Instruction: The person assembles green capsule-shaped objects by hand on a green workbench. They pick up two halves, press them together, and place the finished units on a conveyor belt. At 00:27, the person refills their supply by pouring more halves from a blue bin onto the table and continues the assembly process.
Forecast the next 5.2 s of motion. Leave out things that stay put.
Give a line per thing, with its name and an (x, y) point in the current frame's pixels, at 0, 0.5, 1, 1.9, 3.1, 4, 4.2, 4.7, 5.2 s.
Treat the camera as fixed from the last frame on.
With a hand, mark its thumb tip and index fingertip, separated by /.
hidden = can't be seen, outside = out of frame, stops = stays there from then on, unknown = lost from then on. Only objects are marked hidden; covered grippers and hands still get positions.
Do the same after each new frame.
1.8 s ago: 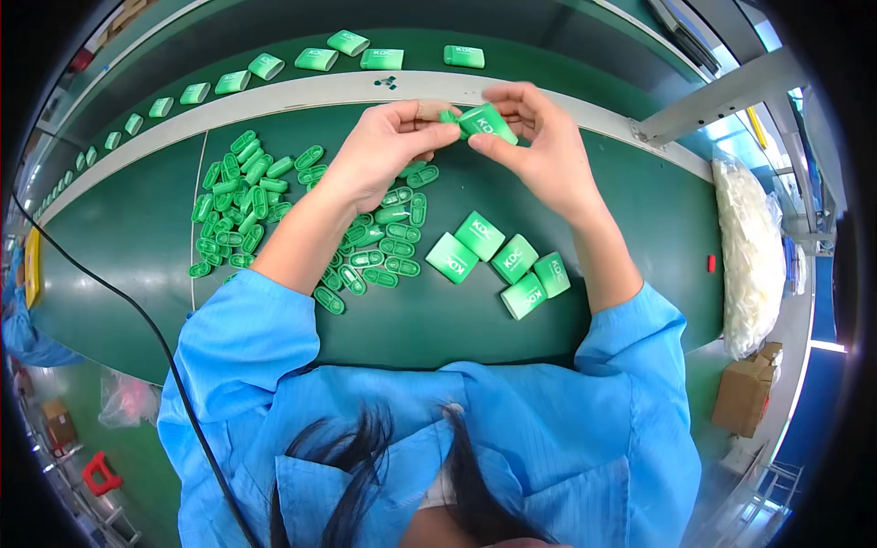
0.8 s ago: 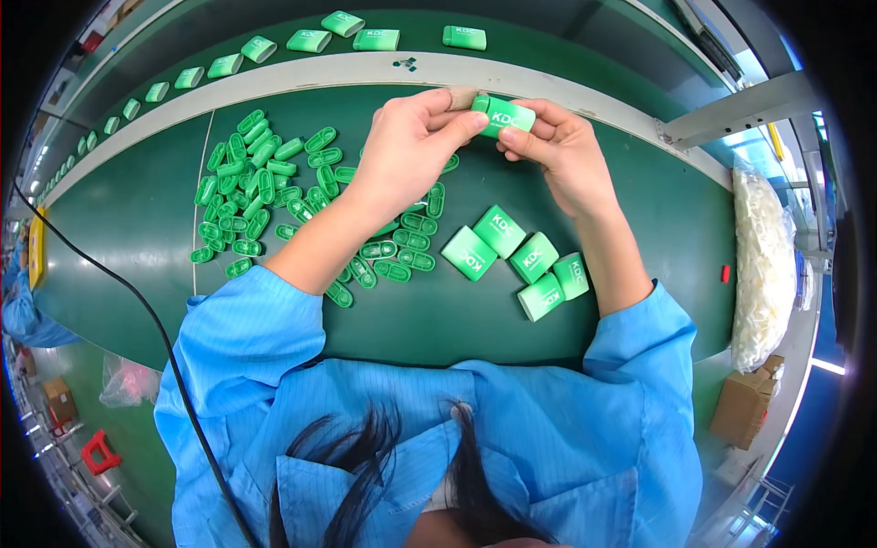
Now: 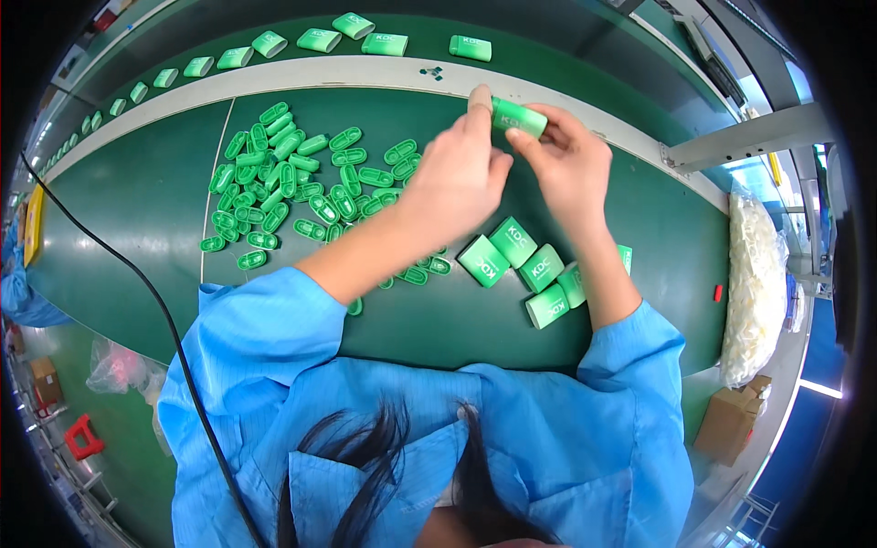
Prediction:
green KDC shell: (519, 118) (537, 70) (563, 112) (559, 119) (627, 164) (539, 186) stops
green KDC shell: (625, 258) (625, 258) (625, 258) (625, 258) (625, 258) (523, 109) stops
green oval cap: (482, 95) (461, 59) (461, 59) (461, 59) (495, 102) (479, 104) (482, 107) (480, 115) (489, 114)
left hand: (498, 159)/(485, 94) (435, 92)/(440, 82) (451, 49)/(469, 46) (395, 33)/(387, 27) (502, 116)/(505, 108) (481, 113)/(481, 104) (483, 118)/(482, 101) (480, 130)/(481, 105) (490, 122)/(495, 110)
right hand: (513, 132)/(524, 109) (533, 74)/(537, 72) (562, 121)/(563, 108) (558, 130)/(558, 115) (619, 171)/(627, 162) (506, 125)/(502, 114) (508, 129)/(507, 111) (507, 131)/(504, 116) (514, 131)/(510, 118)

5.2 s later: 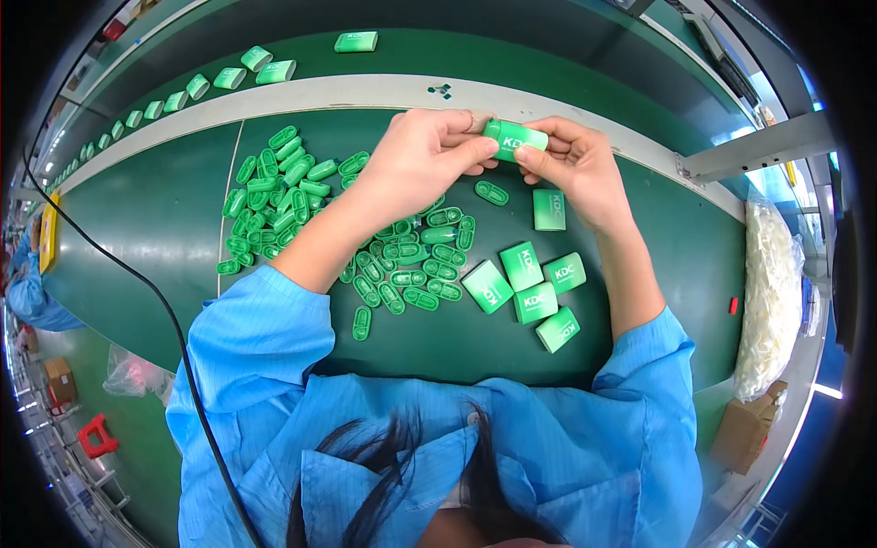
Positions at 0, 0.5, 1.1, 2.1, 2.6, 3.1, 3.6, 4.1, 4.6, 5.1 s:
green KDC shell: (550, 210) (550, 210) (550, 210) (550, 210) (550, 210) (550, 210) (550, 210) (550, 210) (532, 142) (525, 154)
green KDC shell: (519, 141) (521, 143) (522, 143) (520, 145) (521, 144) (515, 149) (503, 109) (473, 68) stops
green oval cap: (492, 130) (490, 129) (493, 133) (493, 135) (490, 133) (488, 140) (482, 104) hidden hidden hidden
green oval cap: (491, 193) (491, 193) (491, 193) (491, 193) (491, 193) (491, 193) (491, 193) (502, 174) (495, 132) (496, 144)
left hand: (491, 142)/(497, 126) (488, 145)/(489, 125) (492, 149)/(498, 125) (491, 145)/(497, 138) (489, 144)/(489, 129) (484, 157)/(483, 130) (480, 142)/(470, 85) (492, 184)/(496, 164) (495, 147)/(499, 125) (497, 157)/(496, 134)
right hand: (519, 151)/(514, 134) (517, 150)/(515, 130) (521, 153)/(517, 131) (522, 154)/(518, 135) (519, 156)/(515, 132) (516, 164)/(518, 142) (507, 116)/(508, 104) (556, 141)/(579, 150) (519, 156)/(521, 131) (516, 165)/(515, 139)

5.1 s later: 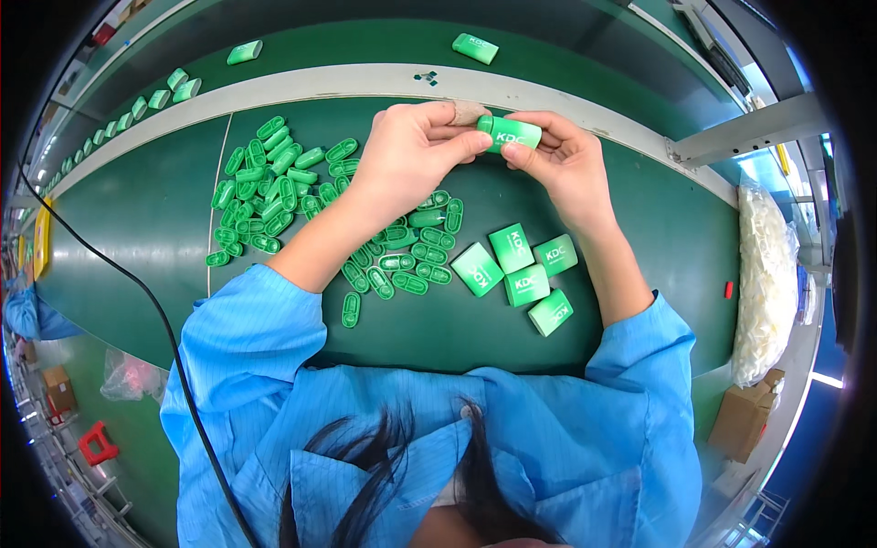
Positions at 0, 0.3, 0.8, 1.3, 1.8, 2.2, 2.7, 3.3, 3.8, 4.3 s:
green KDC shell: (515, 134) (512, 134) (499, 88) (503, 59) stops
green KDC shell: (511, 248) (511, 248) (511, 248) (511, 248) (522, 137) (517, 135) (513, 139) (545, 61) (530, 64) (530, 64)
green KDC shell: (477, 269) (477, 269) (477, 269) (477, 269) (477, 269) (477, 269) (477, 269) (477, 269) (490, 258) (511, 128)
green oval cap: (485, 125) (485, 127) (479, 86) hidden hidden hidden hidden hidden hidden hidden
green oval cap: (388, 122) (388, 122) (388, 122) (447, 128) (489, 126) (488, 120) (489, 132) hidden hidden hidden
green oval cap: hidden hidden hidden hidden hidden hidden hidden (429, 149) (479, 128) (480, 135)
left hand: (485, 139)/(484, 116) (488, 143)/(487, 114) (463, 123)/(468, 80) (437, 140)/(443, 116) (487, 140)/(490, 125) (487, 133)/(484, 117) (490, 151)/(492, 117) (388, 143)/(387, 130) (465, 132)/(466, 117) (485, 121)/(486, 116)
right hand: (506, 147)/(504, 120) (509, 150)/(510, 119) (505, 103)/(511, 80) (529, 182)/(553, 179) (511, 146)/(505, 122) (508, 144)/(506, 123) (509, 153)/(511, 125) (543, 63)/(557, 54) (497, 269)/(508, 239) (514, 127)/(501, 113)

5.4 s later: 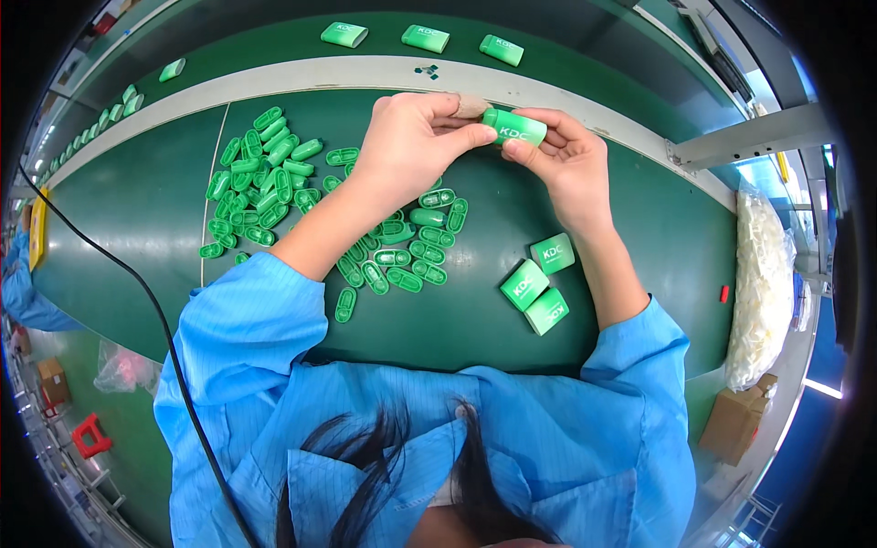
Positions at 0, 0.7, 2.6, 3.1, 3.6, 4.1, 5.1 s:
green KDC shell: (519, 130) (513, 129) (412, 34) stops
green KDC shell: (552, 253) (552, 253) (515, 133) (508, 133) (522, 57) (475, 46) (475, 46)
green KDC shell: (523, 284) (523, 284) (523, 284) (523, 284) (523, 284) (521, 287) (513, 128)
green oval cap: hidden (391, 135) (484, 121) (482, 123) hidden hidden hidden
green oval cap: hidden hidden hidden hidden (434, 142) (448, 130) (484, 113)
left hand: (486, 133)/(484, 107) (488, 135)/(492, 102) (481, 132)/(480, 107) (477, 139)/(485, 102) (425, 99)/(435, 62) (430, 139)/(444, 120) (482, 133)/(482, 103)
right hand: (509, 143)/(513, 112) (504, 143)/(511, 115) (504, 139)/(499, 120) (502, 142)/(500, 118) (519, 66)/(528, 63) (535, 300)/(523, 259) (502, 143)/(504, 115)

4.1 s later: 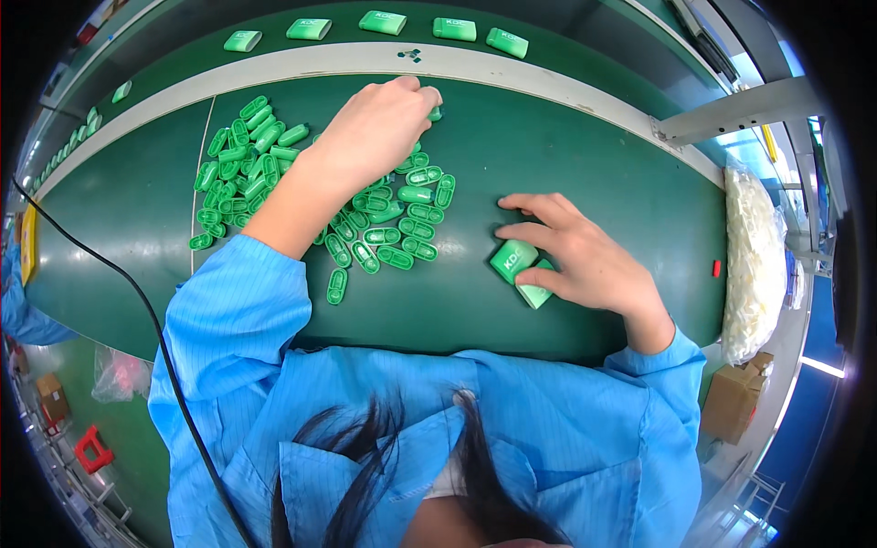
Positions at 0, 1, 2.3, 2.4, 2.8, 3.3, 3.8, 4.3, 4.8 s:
green KDC shell: (513, 259) (497, 104) (495, 37) stops
green KDC shell: (536, 288) (536, 288) (540, 290) (532, 300) (503, 106) (482, 112) (493, 114) stops
green oval cap: (434, 112) (468, 93) hidden hidden hidden hidden hidden hidden hidden
green oval cap: hidden hidden (454, 116) (475, 120) (462, 91) (460, 91) (466, 97) (476, 100) (466, 108)
left hand: (417, 122)/(430, 103) (467, 112)/(466, 84) (453, 127)/(454, 99) (474, 135)/(475, 109) (474, 108)/(476, 88) (468, 102)/(470, 88) (467, 104)/(475, 91) (468, 114)/(472, 89) (471, 136)/(464, 80)
right hand: (527, 275)/(513, 234) (488, 121)/(488, 96) (559, 301)/(538, 275) (554, 304)/(534, 287) (506, 114)/(506, 89) (488, 127)/(500, 103) (499, 121)/(499, 101) (503, 125)/(503, 98) (494, 122)/(496, 104)

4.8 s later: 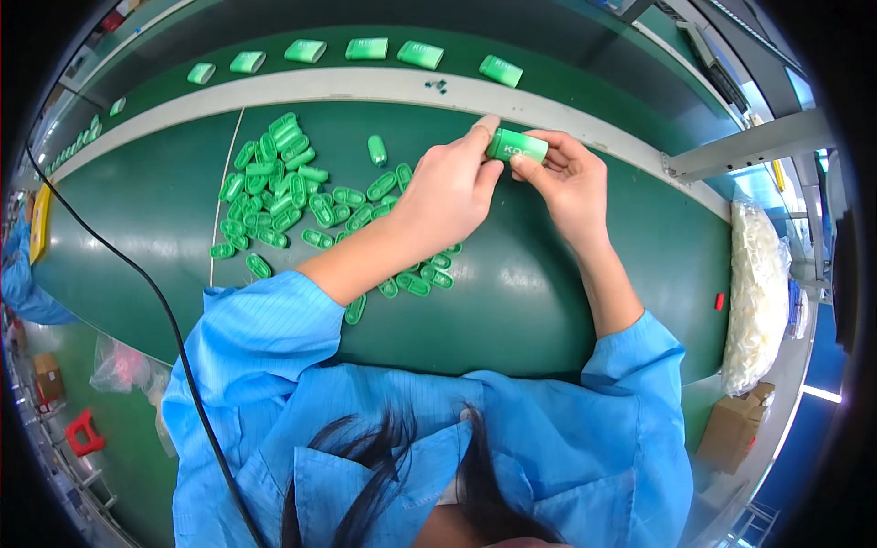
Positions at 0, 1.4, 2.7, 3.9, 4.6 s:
green KDC shell: (519, 147) (445, 55) stops
blue plastic bin: hidden (809, 352) (825, 246) (675, 149) (683, 120)
left hand: (495, 168)/(492, 115) (476, 373)/(513, 330) (599, 282)/(621, 278) (533, 27)/(555, 54) (550, 90)/(555, 67)
right hand: (517, 156)/(520, 138) (792, 287)/(787, 282) (819, 303)/(820, 292) (719, 234)/(700, 211) (696, 212)/(696, 195)

